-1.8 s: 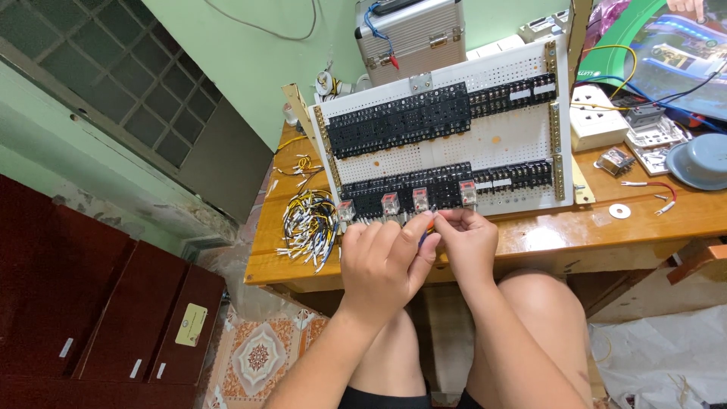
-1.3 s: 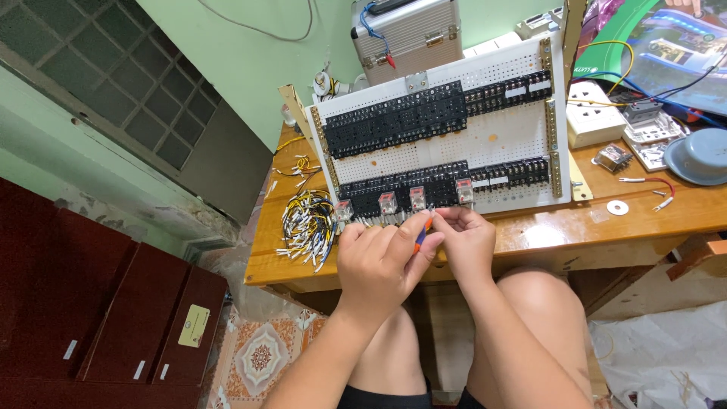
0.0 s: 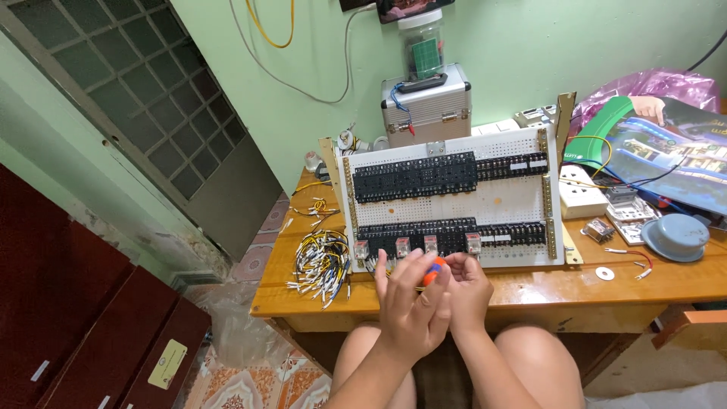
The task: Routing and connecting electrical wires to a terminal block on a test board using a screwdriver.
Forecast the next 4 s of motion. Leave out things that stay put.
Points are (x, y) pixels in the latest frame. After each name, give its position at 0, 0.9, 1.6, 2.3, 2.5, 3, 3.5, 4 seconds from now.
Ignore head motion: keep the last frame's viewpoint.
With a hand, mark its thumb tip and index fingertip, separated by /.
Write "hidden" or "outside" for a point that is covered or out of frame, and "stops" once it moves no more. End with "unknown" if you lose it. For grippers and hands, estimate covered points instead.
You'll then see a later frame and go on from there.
orange and blue screwdriver: (434, 269) (438, 270) (439, 271) (438, 270) (434, 269) (435, 270) (439, 270) (449, 275)
left hand: (443, 295)/(446, 269) (447, 302)/(458, 273) (433, 298)/(444, 271) (442, 288)/(451, 276) (440, 294)/(448, 272) (441, 289)/(450, 277) (439, 294)/(453, 273) (449, 307)/(467, 277)

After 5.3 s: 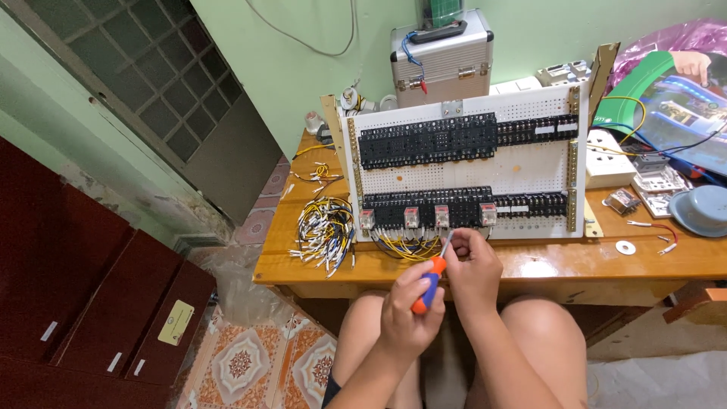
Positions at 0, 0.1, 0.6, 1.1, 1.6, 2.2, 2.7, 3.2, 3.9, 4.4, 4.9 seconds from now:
orange and blue screwdriver: (434, 273) (432, 265) (441, 255) (456, 240) (460, 236) (459, 249) (461, 238) stops
left hand: (441, 294)/(424, 283) (436, 285)/(421, 276) (446, 272)/(436, 263) (453, 251)/(463, 222) (457, 249)/(464, 219) (474, 248)/(469, 222) (474, 243)/(467, 217) (473, 243)/(468, 218) (467, 248)/(467, 213) (459, 250)/(465, 214) (459, 251)/(465, 217)
right hand: (447, 242)/(453, 236) (450, 244)/(457, 233) (454, 236)/(457, 230) (452, 236)/(455, 232) (454, 232)/(460, 229) (457, 229)/(469, 230) (455, 228)/(471, 228) (456, 229)/(473, 228) (453, 232)/(472, 225) (455, 229)/(479, 223) (457, 229)/(482, 224)

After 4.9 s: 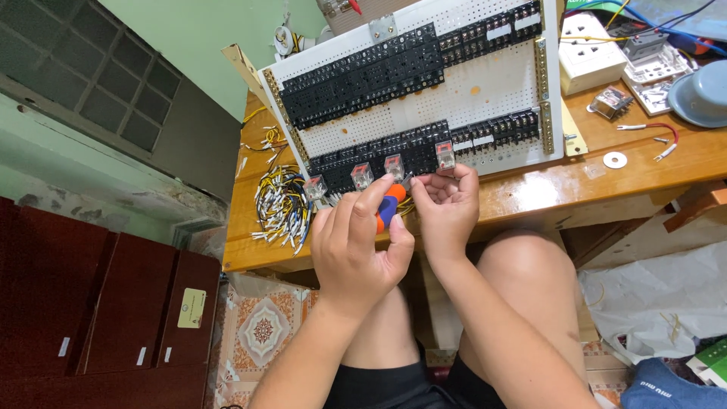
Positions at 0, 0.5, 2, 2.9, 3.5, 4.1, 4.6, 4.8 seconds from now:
orange and blue screwdriver: (392, 200) (395, 201) (377, 234) (389, 221) (391, 225) (376, 226) (381, 226) (384, 223)
left hand: (395, 220)/(392, 179) (404, 207)/(392, 174) (391, 268)/(394, 248) (420, 237)/(419, 245) (413, 244)/(423, 254) (388, 270)/(392, 235) (390, 269)/(404, 238) (411, 236)/(410, 242)
right hand: (414, 180)/(441, 169) (416, 179)/(442, 169) (422, 192)/(428, 176) (433, 188)/(432, 175) (428, 183)/(433, 173) (431, 188)/(430, 176) (436, 186)/(431, 178) (417, 189)/(429, 174)

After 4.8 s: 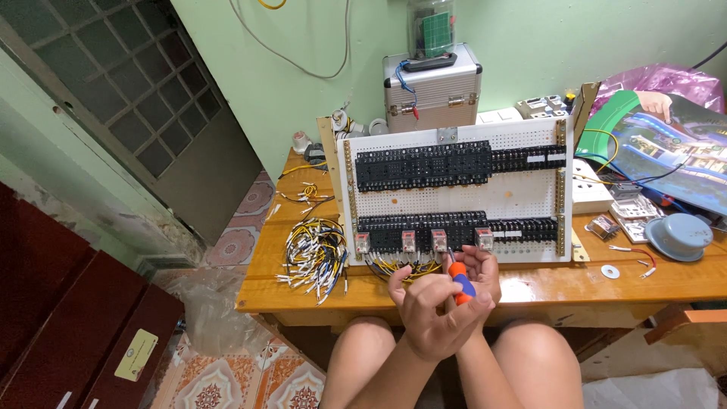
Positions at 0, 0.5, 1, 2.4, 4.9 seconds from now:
left hand: (481, 294)/(488, 296) (486, 290)/(497, 301) (476, 296)/(493, 300) (469, 312)/(488, 300) unknown
right hand: (455, 261)/(465, 251) (481, 259)/(465, 251) (478, 259)/(465, 252) (473, 263)/(464, 254) (324, 237)/(318, 239)

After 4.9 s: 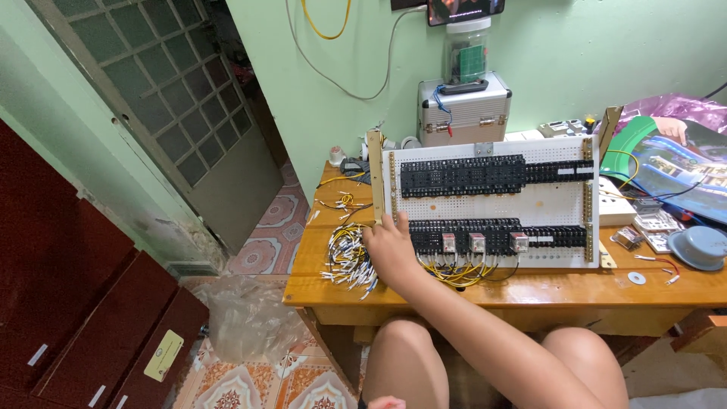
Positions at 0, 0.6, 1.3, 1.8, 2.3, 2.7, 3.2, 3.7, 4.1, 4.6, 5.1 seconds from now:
orange and blue screwdriver: hidden hidden (430, 356) (424, 374) (412, 356) (409, 357) (409, 356) (407, 359) (410, 359) (412, 359) (408, 344)
short blue wire: hidden hidden (440, 317) (447, 326) (444, 316) (442, 317) (440, 322) (447, 326) (450, 326) (461, 342) (473, 340)
right hand: (375, 238)/(371, 240) (374, 200)/(366, 197) (474, 294)/(474, 278) (472, 296)/(467, 281) (472, 291)/(470, 278) (466, 296)/(469, 276) (462, 302)/(462, 294) (471, 303)/(472, 296) (473, 301)/(468, 284) (468, 304)/(467, 290) (468, 303)/(473, 298)

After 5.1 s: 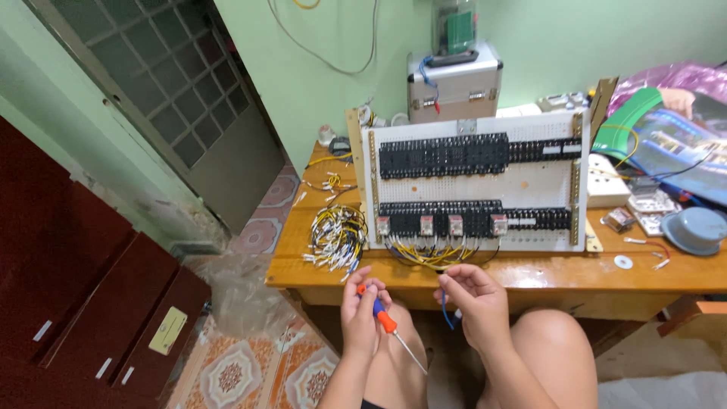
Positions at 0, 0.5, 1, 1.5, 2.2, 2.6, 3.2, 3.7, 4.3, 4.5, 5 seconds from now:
orange and blue screwdriver: (385, 319) (401, 337) (347, 273) (376, 249) (386, 249) (391, 249) (392, 246) (399, 254) (389, 255) (364, 260) (368, 264)
short blue wire: (446, 316) (411, 276) hidden hidden hidden hidden hidden hidden hidden hidden hidden
left hand: (373, 288)/(371, 271) (413, 326)/(417, 319) (336, 285)/(324, 266) (376, 258)/(369, 244) (405, 267)/(402, 245) (403, 260)/(394, 223) (402, 251)/(393, 220) (412, 260)/(397, 236) (402, 257)/(389, 239) (369, 267)/(355, 255) (370, 275)/(358, 266)
right hand: (443, 280)/(448, 275) (408, 246)/(408, 243) (399, 248)/(401, 246) (401, 247)/(412, 245) (402, 247)/(412, 246) (402, 248)/(412, 247) (401, 245)/(412, 245) (401, 245)/(408, 249) (399, 245)/(405, 248) stops

